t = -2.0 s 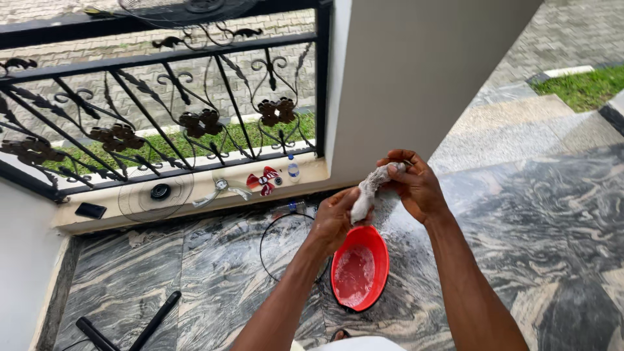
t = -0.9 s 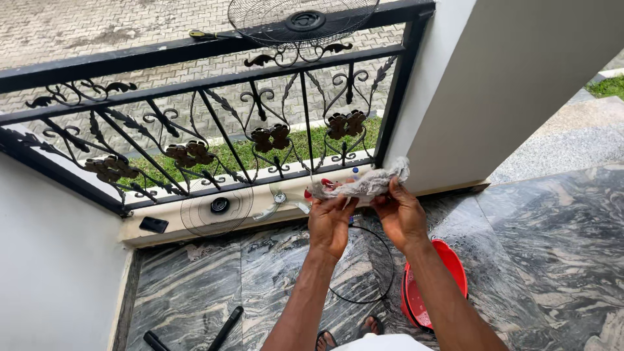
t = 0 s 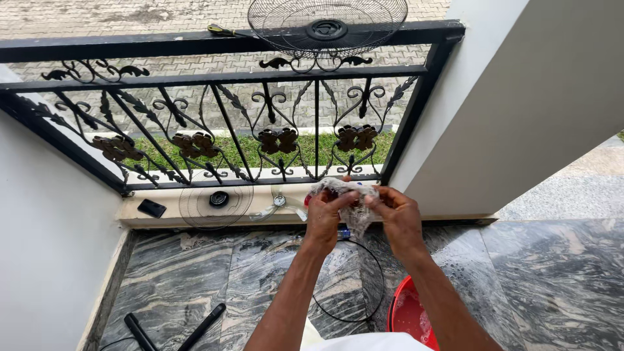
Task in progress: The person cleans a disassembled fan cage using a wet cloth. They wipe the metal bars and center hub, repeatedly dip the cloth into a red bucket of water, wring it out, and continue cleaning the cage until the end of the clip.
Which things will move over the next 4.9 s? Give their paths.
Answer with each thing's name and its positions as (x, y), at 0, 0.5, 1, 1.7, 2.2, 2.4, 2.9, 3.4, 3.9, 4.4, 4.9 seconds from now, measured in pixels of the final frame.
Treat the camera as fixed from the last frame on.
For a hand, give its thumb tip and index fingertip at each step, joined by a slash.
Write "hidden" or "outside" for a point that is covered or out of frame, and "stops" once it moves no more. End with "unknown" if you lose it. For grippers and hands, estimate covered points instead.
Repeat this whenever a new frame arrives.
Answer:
white wet cloth: (353, 200) (357, 206) (395, 197) (386, 195) (371, 189) (372, 184) (384, 188) (375, 193) (381, 199) (383, 193) (412, 194)
left hand: (353, 197)/(349, 183) (307, 181)/(310, 186) (305, 181)/(310, 172) (351, 193)/(358, 192) (376, 193)/(372, 189) (367, 183)/(363, 181) (373, 190)/(379, 171) (361, 177)/(363, 164) (373, 204)/(369, 196) (378, 210)/(374, 204) (365, 198)/(370, 194)
right hand: (368, 198)/(367, 191) (394, 196)/(400, 184) (393, 187)/(392, 183) (394, 201)/(392, 198) (379, 185)/(384, 186) (391, 179)/(396, 177) (411, 181)/(416, 176) (399, 202)/(400, 198) (385, 202)/(397, 191) (374, 208)/(404, 184) (397, 210)/(439, 190)

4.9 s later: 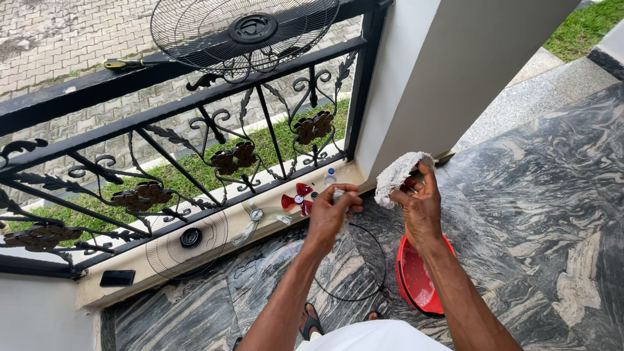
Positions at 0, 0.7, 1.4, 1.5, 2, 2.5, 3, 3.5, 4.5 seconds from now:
white wet cloth: (395, 175) (374, 186) (357, 199) (363, 197) (358, 193) (352, 201) (356, 197) (343, 196) (351, 203)
left hand: (354, 196)/(354, 190) (354, 189)/(355, 188) (330, 170)/(341, 176) (337, 180)/(345, 183) (343, 184)/(336, 180) (331, 176)/(331, 173) (345, 186)/(343, 183) (329, 175)/(324, 170) (350, 193)/(346, 194)
right hand: (389, 197)/(416, 161) (386, 200)/(399, 174) (371, 196)/(371, 183) (374, 191)/(376, 178) (396, 170)/(391, 180) (374, 178)/(372, 175) (378, 173)/(380, 168) (357, 201)/(357, 196) (357, 211)/(362, 189)

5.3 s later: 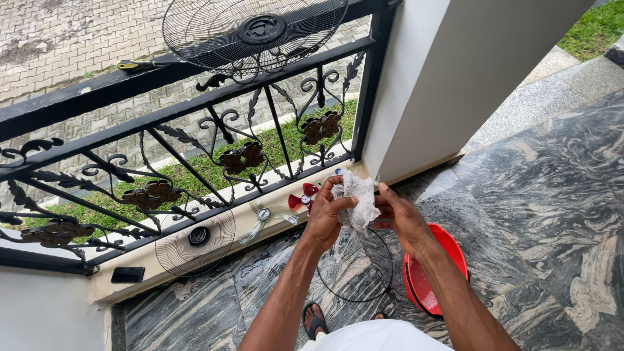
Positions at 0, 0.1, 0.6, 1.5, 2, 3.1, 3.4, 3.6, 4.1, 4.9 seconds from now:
white wet cloth: (359, 200) (365, 203) (399, 208) (358, 198) (359, 202) (353, 193) (352, 195) (361, 189) (358, 193) (350, 200)
left hand: (357, 202)/(349, 182) (365, 209)/(361, 189) (331, 185)/(343, 167) (349, 185)/(340, 168) (359, 196)/(350, 161) (338, 182)/(337, 179) (335, 185)/(338, 177) (334, 186)/(336, 179) (339, 180)/(329, 152) (338, 191)/(328, 168)
right hand: (385, 191)/(375, 203) (383, 186)/(380, 197) (401, 201)/(415, 177) (369, 200)/(371, 197) (362, 197)/(363, 196) (369, 197)/(370, 184) (370, 192)/(374, 187) (378, 186)/(381, 182) (383, 184)/(383, 183) (357, 205)/(365, 186)

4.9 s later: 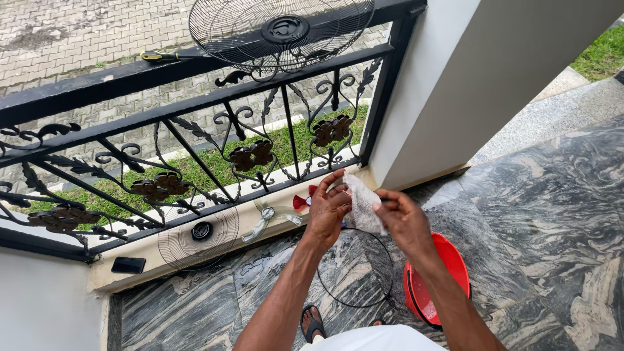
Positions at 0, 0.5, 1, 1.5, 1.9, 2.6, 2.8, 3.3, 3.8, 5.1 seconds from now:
white wet cloth: (363, 205) (366, 191) (348, 171) (390, 198) (451, 188) (390, 288) (448, 313) (402, 245) (488, 142) (424, 307)
black wire fan cage with solid hub: (285, 29) (285, 29) (285, 29) (283, 36) (354, 138) (465, 235) (470, 230) (474, 235) (481, 229) (463, 210)
left hand: (351, 195)/(342, 171) (345, 170)/(336, 155) (329, 152)/(328, 149) (284, 84)/(263, 79) (295, 181)/(295, 161) (352, 250)/(364, 222) (360, 254)/(367, 223) (363, 267)/(365, 228) (364, 275)/(367, 227) (332, 250)/(347, 208)
right hand: (370, 210)/(378, 192) (364, 185)/(369, 175) (354, 164)/(357, 151) (399, 186)/(402, 179) (460, 198)/(471, 166) (418, 315)/(396, 297) (474, 316)/(446, 299) (416, 263)/(401, 256) (496, 155)/(517, 127) (444, 338)/(415, 325)

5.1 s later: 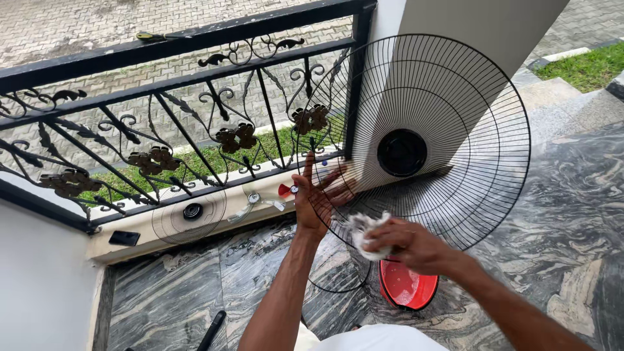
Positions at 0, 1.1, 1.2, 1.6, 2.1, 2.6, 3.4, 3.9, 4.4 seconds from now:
white wet cloth: (371, 235) (478, 118) (472, 111) (393, 151) (341, 170) (422, 251) (368, 165) (507, 105) (352, 179)
black wire fan cage with solid hub: (402, 153) (422, 168) (427, 169) (418, 174) (424, 181) (409, 165) (447, 188) (453, 190) (444, 186)
left hand: (292, 179)/(311, 155) (323, 186)/(332, 166) (327, 186)/(337, 167) (321, 189)/(329, 169) (321, 188)/(344, 180) (310, 182)/(321, 160) (346, 190)/(365, 178) (341, 195)/(354, 176) (337, 187)/(362, 188)
right hand: (385, 260)/(362, 249) (483, 134)/(493, 114) (463, 132)/(470, 112) (407, 150)/(406, 130) (354, 186)/(334, 173) (449, 258)/(426, 252) (371, 188)/(358, 180) (511, 114)/(525, 102) (368, 205)/(353, 190)

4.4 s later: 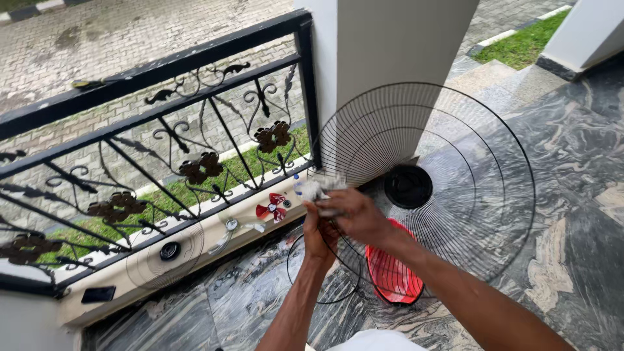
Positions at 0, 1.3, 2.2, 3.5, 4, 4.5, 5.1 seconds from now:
white wet cloth: (320, 191) (410, 252) (377, 227) (349, 184) (360, 186) (359, 157) (393, 141)
black wire fan cage with solid hub: (408, 186) (371, 194) (376, 193) (410, 199) (414, 200) (417, 204) (403, 192)
left hand: (306, 202)/(331, 199) (295, 201)/(307, 199) (304, 201)/(315, 202) (315, 207)/(324, 199) (319, 203)/(331, 196) (322, 206)/(329, 195) (310, 203)/(316, 189)
right hand: (338, 217)/(321, 204) (465, 189)/(470, 162) (377, 233)/(369, 212) (353, 183)/(347, 164) (363, 183)/(351, 167) (355, 170)/(352, 148) (401, 163)/(398, 141)

